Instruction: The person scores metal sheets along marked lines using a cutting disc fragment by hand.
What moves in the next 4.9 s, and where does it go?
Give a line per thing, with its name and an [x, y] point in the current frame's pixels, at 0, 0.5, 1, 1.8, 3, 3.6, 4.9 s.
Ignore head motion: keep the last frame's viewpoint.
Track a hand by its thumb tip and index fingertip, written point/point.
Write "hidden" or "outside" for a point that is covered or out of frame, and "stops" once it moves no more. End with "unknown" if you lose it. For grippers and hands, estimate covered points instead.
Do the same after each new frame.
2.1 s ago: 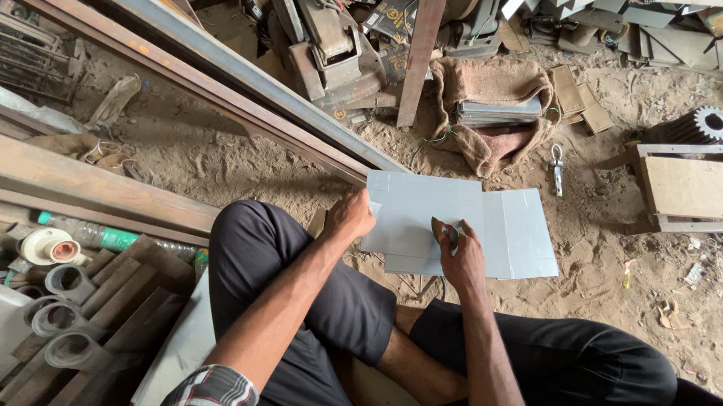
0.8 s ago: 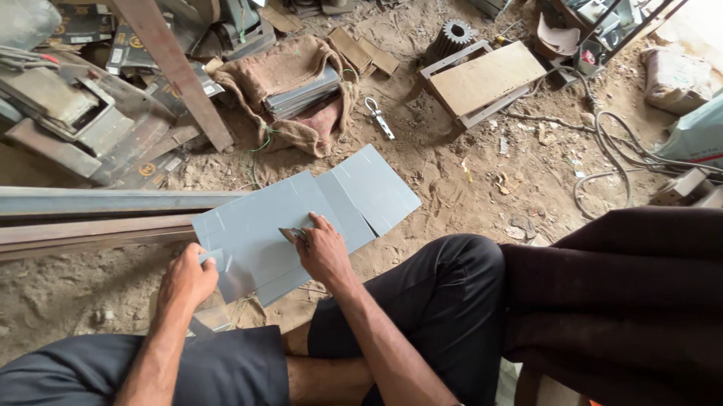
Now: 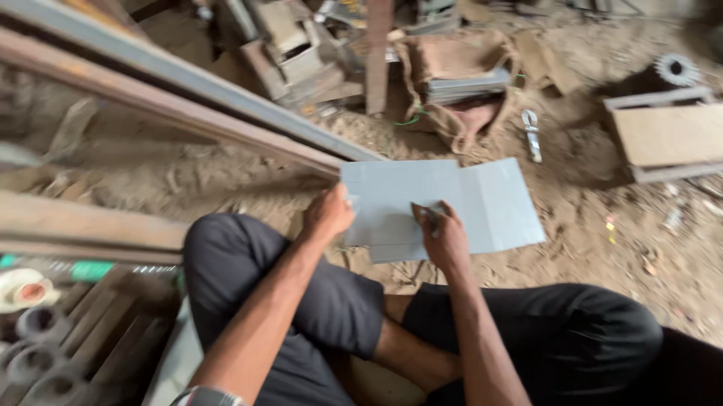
cutting disc fragment: [425, 217] [422, 219] [433, 208] [430, 209] [455, 214] [435, 219] [432, 224]
large grey metal sheet: [401, 204] [401, 204] [401, 204] [401, 204] [401, 204] [413, 205] [420, 212]
small metal template piece: [352, 203] [354, 204] [340, 201] [337, 199] [354, 218] [366, 209] [366, 222]
left hand: [348, 203]/[343, 197] [348, 205]/[342, 196] [343, 203]/[336, 193] [339, 202]/[334, 192] [346, 216]/[345, 208] [364, 209]/[369, 204] [357, 228]/[348, 215]
right hand: [426, 219]/[426, 216] [426, 222]/[433, 218] [425, 218]/[425, 220] [423, 218]/[424, 217] [454, 216]/[454, 220] [435, 220]/[438, 219] [432, 223]/[435, 220]

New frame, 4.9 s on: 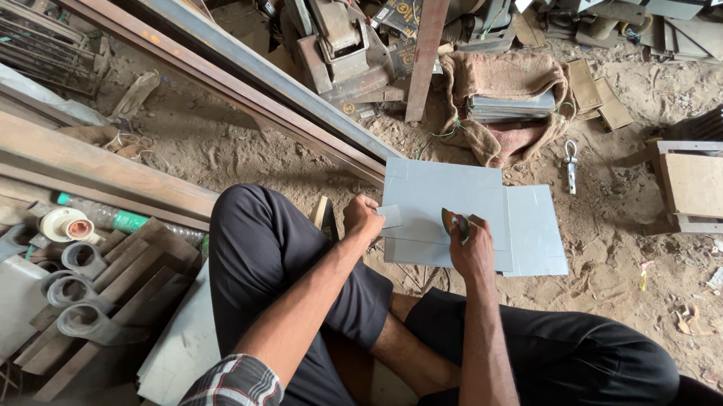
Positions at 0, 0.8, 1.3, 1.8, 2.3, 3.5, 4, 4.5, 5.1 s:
left hand: [380, 220]/[374, 206] [398, 202]/[397, 196] [395, 213]/[399, 204] [431, 244]/[438, 231] [607, 327]/[624, 296] outside/[691, 401] outside [696, 405]/[709, 395] [492, 217]/[508, 198]
right hand: [455, 226]/[458, 225] [456, 231]/[460, 227] [454, 232]/[460, 229] [452, 229]/[480, 221] [331, 232]/[340, 200] [404, 229]/[409, 198] [368, 232]/[369, 198] [367, 235]/[366, 197] [462, 218]/[472, 210]

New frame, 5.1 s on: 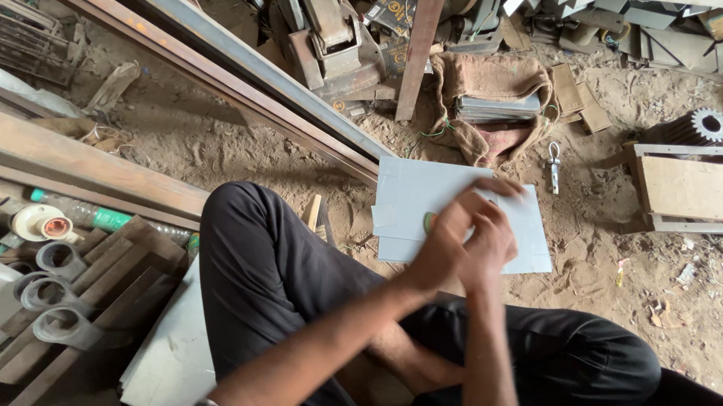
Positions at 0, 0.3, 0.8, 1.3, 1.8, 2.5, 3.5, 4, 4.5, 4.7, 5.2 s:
cutting disc fragment: [433, 223] [433, 223] [433, 223] [433, 223] [438, 226] [456, 228] stops
small metal template piece: [383, 220] [383, 220] [383, 220] [381, 213] [380, 215] [397, 218] stops
left hand: [498, 223]/[513, 205] [361, 156]/[379, 158] [360, 190]/[358, 208] [377, 198]/[381, 201] [377, 202]/[383, 210] [380, 202]/[388, 208] [388, 210]/[390, 217] stops
right hand: [459, 222]/[469, 214] [498, 210]/[498, 198] [446, 227]/[444, 212] [445, 229]/[443, 213] [433, 249]/[444, 224] [400, 231]/[402, 209] [395, 240]/[403, 216] stops

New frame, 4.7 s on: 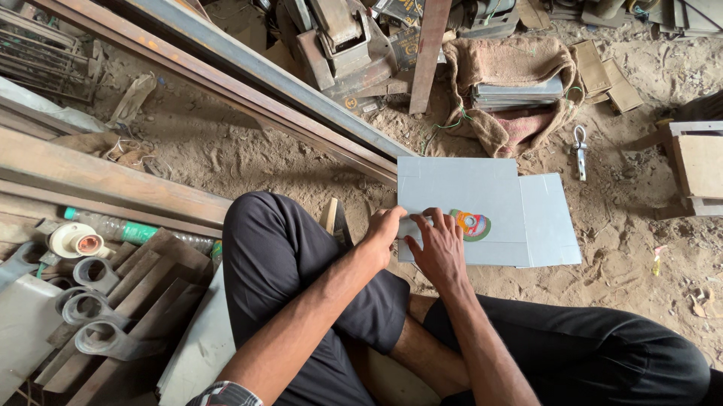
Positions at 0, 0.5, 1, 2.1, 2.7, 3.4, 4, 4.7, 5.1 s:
right hand: [407, 240]/[415, 216] [407, 240]/[414, 215] [413, 233]/[418, 213] [430, 232]/[425, 212] [428, 231]/[424, 213] [428, 232]/[424, 214] [428, 233]/[424, 214] [441, 238]/[434, 198] [437, 228]/[427, 200]

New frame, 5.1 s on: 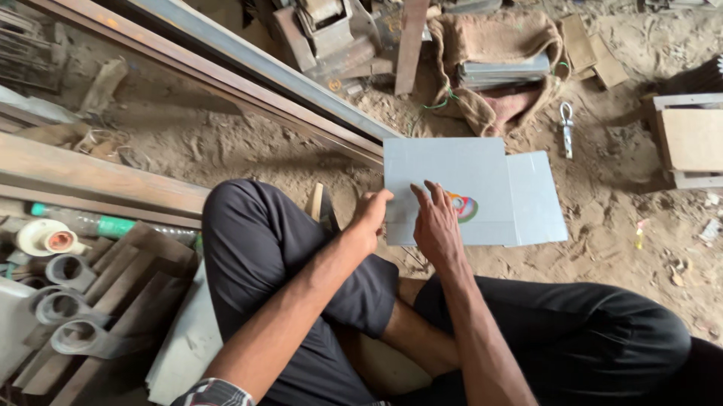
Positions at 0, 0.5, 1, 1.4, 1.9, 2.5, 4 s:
cutting disc fragment: [462, 206] [462, 206] [462, 206] [462, 206] [462, 206] [462, 206] [383, 140]
left hand: [392, 195]/[396, 200] [393, 195]/[393, 198] [393, 195]/[396, 201] [394, 196]/[396, 199] [394, 195]/[394, 199] [428, 257]/[405, 217] [405, 241]/[399, 223]
right hand: [426, 214]/[415, 186] [404, 227]/[408, 198] [405, 226]/[406, 198] [404, 225]/[407, 199] [418, 208]/[421, 184] [445, 214]/[455, 188] [415, 205]/[425, 217]

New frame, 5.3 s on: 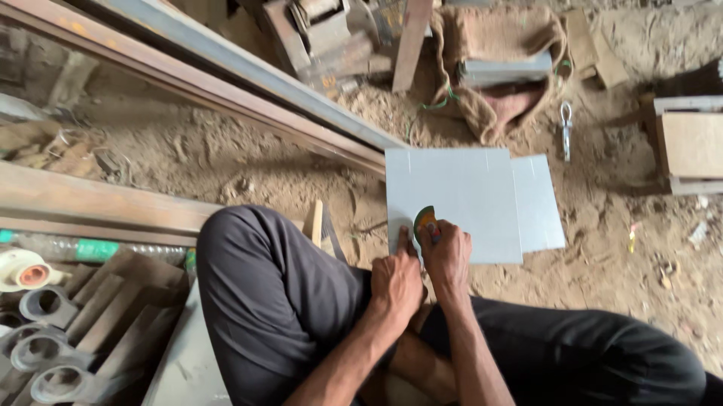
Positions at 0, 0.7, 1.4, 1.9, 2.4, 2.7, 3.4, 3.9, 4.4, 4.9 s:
cutting disc fragment: [426, 227] [431, 255] [508, 331] [517, 350] [517, 350] [523, 355] [503, 350] [526, 323] [548, 313] [471, 251]
small metal template piece: [399, 237] [400, 239] [404, 236] [408, 239] [408, 240] [410, 233] [414, 229] [416, 234] [408, 242] [409, 235]
left hand: [410, 268]/[403, 257] [409, 273]/[404, 272] [399, 233]/[400, 233] [393, 232]/[398, 239] [393, 234]/[407, 241] [398, 233]/[408, 221] [401, 231]/[413, 209] [403, 237]/[414, 224] [392, 251]/[396, 247] [389, 252]/[393, 251]
right hand: [421, 222]/[433, 239] [424, 229]/[435, 246] [452, 250]/[455, 242] [434, 254]/[432, 245] [435, 251]/[432, 245] [434, 252]/[432, 245] [420, 253]/[420, 249] [450, 249]/[454, 241] [468, 240]/[474, 229] [435, 211]/[430, 207]

